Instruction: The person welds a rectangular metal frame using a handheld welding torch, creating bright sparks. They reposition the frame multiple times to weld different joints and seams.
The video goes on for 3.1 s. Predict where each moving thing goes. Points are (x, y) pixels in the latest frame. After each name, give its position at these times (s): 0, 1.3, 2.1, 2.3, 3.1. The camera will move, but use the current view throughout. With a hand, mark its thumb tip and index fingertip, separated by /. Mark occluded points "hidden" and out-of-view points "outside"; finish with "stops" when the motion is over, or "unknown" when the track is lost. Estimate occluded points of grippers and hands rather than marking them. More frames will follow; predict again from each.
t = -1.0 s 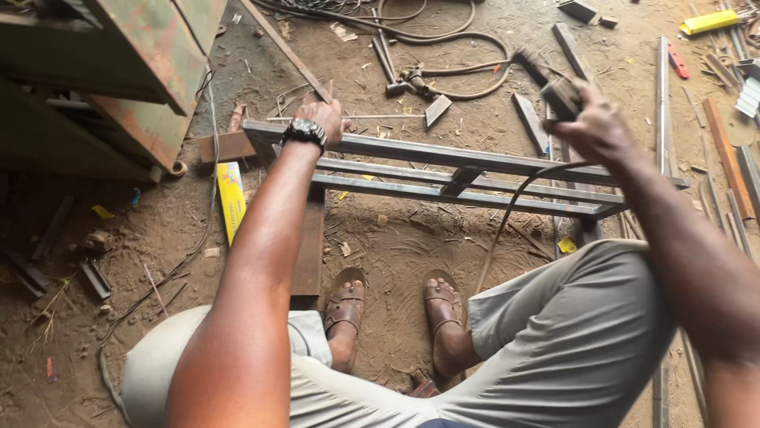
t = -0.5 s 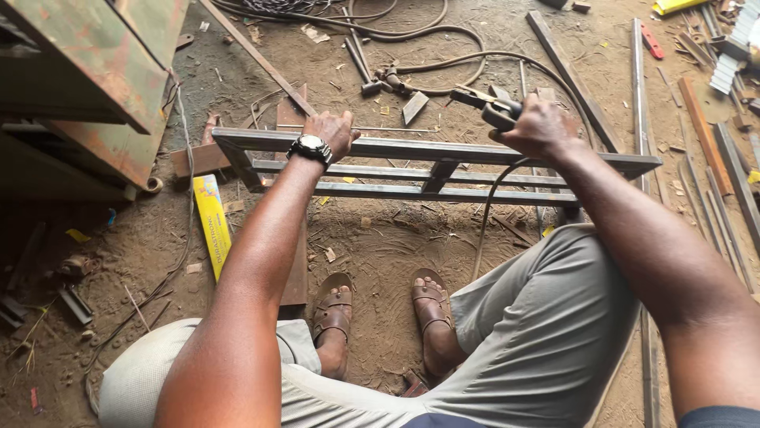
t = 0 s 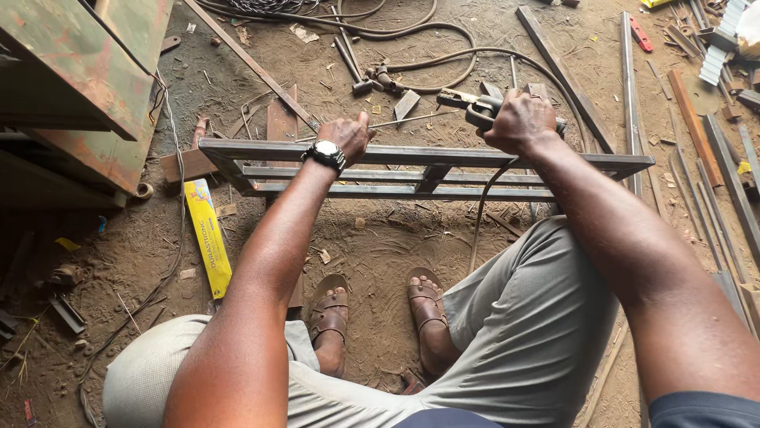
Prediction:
black welding electrode holder: (475, 108) (488, 112) (481, 116) (481, 117) (647, 178)
thin welding rod: (380, 125) (392, 108) (391, 114) (391, 116) (570, 120)
left hand: (367, 125)/(357, 127) (359, 129)/(352, 134) (356, 133)/(355, 138) (357, 133)/(356, 137) (371, 161)/(351, 133)
right hand: (487, 130)/(515, 110) (497, 144)/(503, 138) (494, 144)/(499, 141) (495, 145)/(500, 141) (641, 203)/(642, 185)

